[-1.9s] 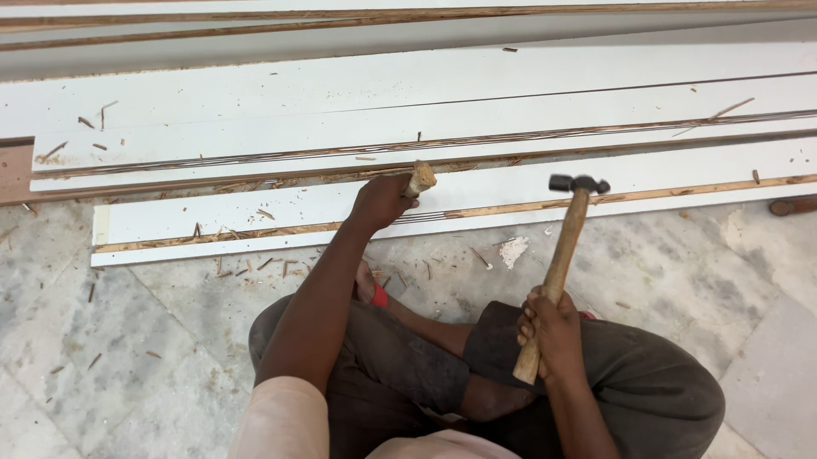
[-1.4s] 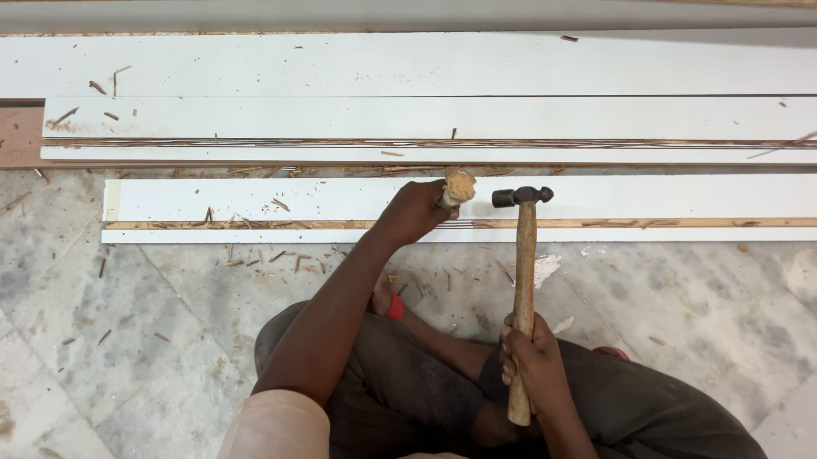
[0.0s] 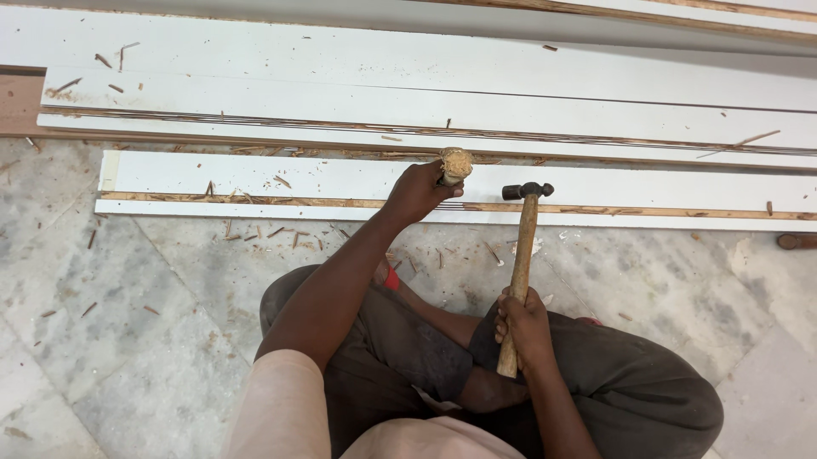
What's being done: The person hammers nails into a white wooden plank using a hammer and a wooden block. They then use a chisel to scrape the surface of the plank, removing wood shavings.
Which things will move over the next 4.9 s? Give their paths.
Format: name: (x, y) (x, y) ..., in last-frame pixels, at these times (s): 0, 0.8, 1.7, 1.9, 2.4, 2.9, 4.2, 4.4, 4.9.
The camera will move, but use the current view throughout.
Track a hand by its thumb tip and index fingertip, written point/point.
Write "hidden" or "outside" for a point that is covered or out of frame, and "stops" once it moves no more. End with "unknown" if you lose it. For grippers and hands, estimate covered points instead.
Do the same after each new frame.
ball-peen hammer with wooden handle: (521, 268) (518, 266) (516, 267) (516, 267) (515, 266) (514, 250) (591, 253) (573, 261) (603, 242)
right hand: (502, 296)/(504, 295) (500, 296)/(502, 296) (498, 296)/(500, 297) (497, 297)/(499, 297) (497, 299)/(498, 298) (504, 308)/(519, 298) (555, 306)/(560, 300) (545, 311)/(547, 305) (568, 318)/(573, 308)

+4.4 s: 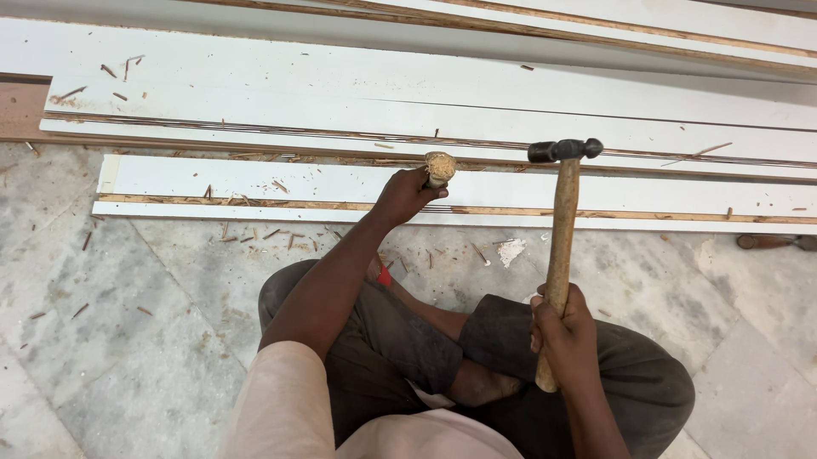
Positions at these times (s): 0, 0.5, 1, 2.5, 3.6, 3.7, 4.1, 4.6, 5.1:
ball-peen hammer with wooden handle: (559, 252) (586, 231) (534, 255) (529, 252) (526, 268) (523, 267) (523, 266) (520, 262) (548, 267)
chisel with mushroomed pale wooden handle: (435, 180) (434, 182) (435, 184) (408, 188) (417, 175) (413, 175) (372, 183) (392, 190) (455, 211)
left hand: (447, 192)/(436, 186) (446, 192)/(433, 187) (444, 194)/(434, 188) (424, 191)/(427, 185) (431, 186)/(427, 183) (428, 188)/(425, 186) (386, 198)/(386, 191) (393, 194)/(399, 176) (468, 222)/(471, 212)
right hand: (535, 300)/(537, 295) (557, 301)/(562, 293) (512, 306)/(517, 302) (511, 294)/(513, 290) (512, 304)/(512, 300) (510, 304)/(511, 301) (509, 306)/(510, 303) (505, 301)/(505, 296) (526, 305)/(526, 301)

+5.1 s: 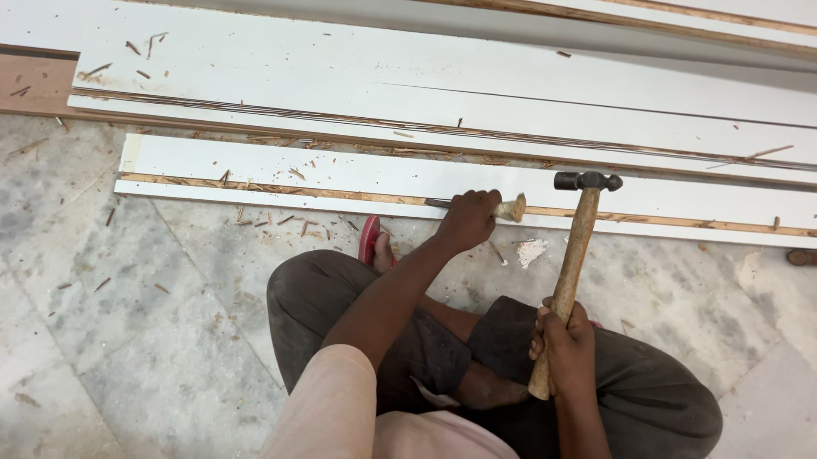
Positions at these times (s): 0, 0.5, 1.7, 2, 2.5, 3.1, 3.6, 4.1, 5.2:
ball-peen hammer with wooden handle: (569, 272) (617, 269) (519, 276) (514, 269) (553, 285) (581, 267) (528, 278) (559, 272) (570, 269)
chisel with mushroomed pale wooden handle: (475, 207) (474, 198) (449, 193) (433, 190) (466, 198) (470, 200) (467, 199) stops
left hand: (488, 219)/(492, 209) (492, 205)/(490, 195) (469, 201)/(466, 191) (452, 197)/(448, 188) (486, 206)/(484, 196) (492, 210)/(488, 197) (489, 207)/(487, 196) (487, 209)/(483, 200) (481, 207)/(477, 194)
right hand: (543, 310)/(543, 305) (577, 309)/(578, 301) (502, 310)/(502, 310) (490, 306)/(492, 305) (530, 317)/(531, 313) (544, 309)/(546, 302) (507, 315)/(510, 312) (530, 314)/(532, 309) (539, 313)/(541, 305)

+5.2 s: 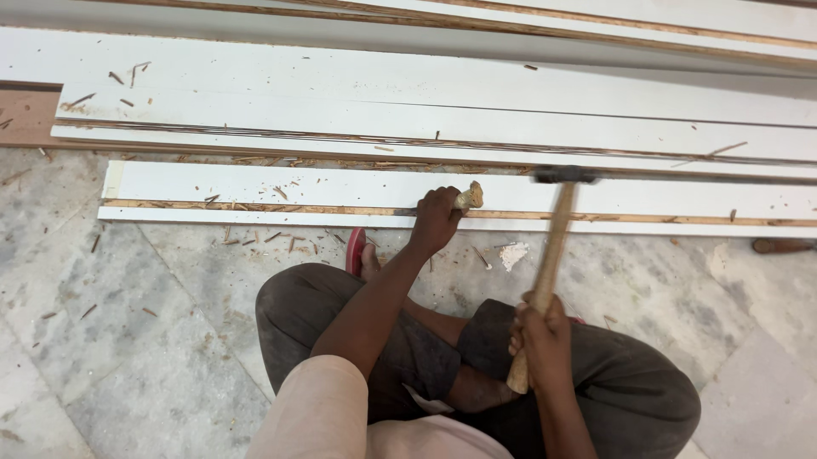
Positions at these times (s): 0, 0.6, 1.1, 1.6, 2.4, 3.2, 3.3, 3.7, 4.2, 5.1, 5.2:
ball-peen hammer with wooden handle: (548, 265) (527, 273) (544, 270) (523, 269) (539, 271) (539, 274) (539, 274) (538, 275) (528, 278) stops
chisel with mushroomed pale wooden handle: (444, 204) (450, 204) (449, 207) (442, 204) (412, 188) (439, 179) (439, 178) (437, 177) (442, 182) stops
left hand: (461, 211)/(457, 199) (468, 208)/(462, 199) (469, 215)/(463, 206) (464, 209)/(459, 200) (429, 188)/(427, 174) (453, 187)/(447, 179) (453, 185)/(447, 178) (452, 186)/(445, 180) (456, 190)/(448, 185) stops

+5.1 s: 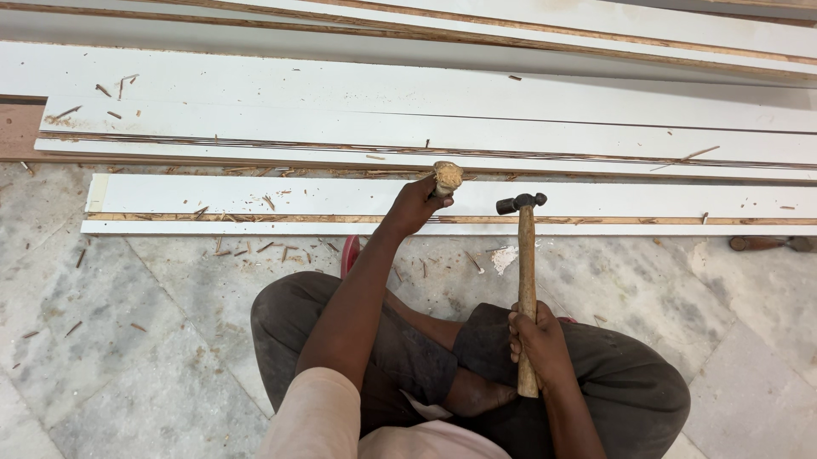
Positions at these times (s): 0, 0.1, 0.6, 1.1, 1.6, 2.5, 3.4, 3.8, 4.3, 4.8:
ball-peen hammer with wooden handle: (527, 282) (528, 282) (501, 256) (783, 314) (710, 213) (576, 253) (502, 247) (612, 231) (569, 275) (537, 287)
chisel with mushroomed pale wooden handle: (440, 190) (441, 189) (444, 193) (443, 194) (428, 180) (428, 183) (437, 192) (445, 194) (465, 217) (464, 216)
left hand: (452, 200)/(446, 189) (453, 198)/(447, 191) (454, 203)/(448, 193) (451, 203)/(447, 191) (442, 188)/(436, 186) (441, 194)/(435, 193) (445, 202)/(441, 192) (452, 205)/(445, 193) (479, 225)/(473, 220) (478, 225)/(472, 217)

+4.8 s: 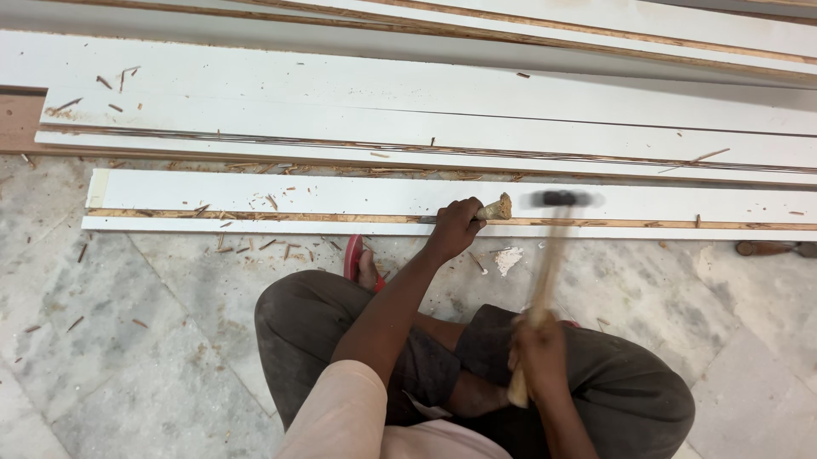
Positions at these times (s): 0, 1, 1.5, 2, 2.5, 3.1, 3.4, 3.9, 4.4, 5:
ball-peen hammer with wooden handle: (544, 286) (568, 293) (542, 281) (543, 289) (556, 285) (541, 289) stops
chisel with mushroomed pale wooden handle: (470, 213) (470, 209) (469, 210) (466, 214) (462, 214) (412, 160) (450, 185) stops
left hand: (484, 222)/(478, 215) (488, 217)/(478, 209) (486, 217)/(475, 210) (485, 224)/(477, 218) (482, 224)/(475, 218) (423, 167)/(412, 149) (464, 192)/(456, 183) stops
right hand: (528, 315)/(532, 316) (542, 327)/(543, 323) (518, 318)/(524, 317) (525, 320)/(528, 320) (524, 316)/(525, 317) stops

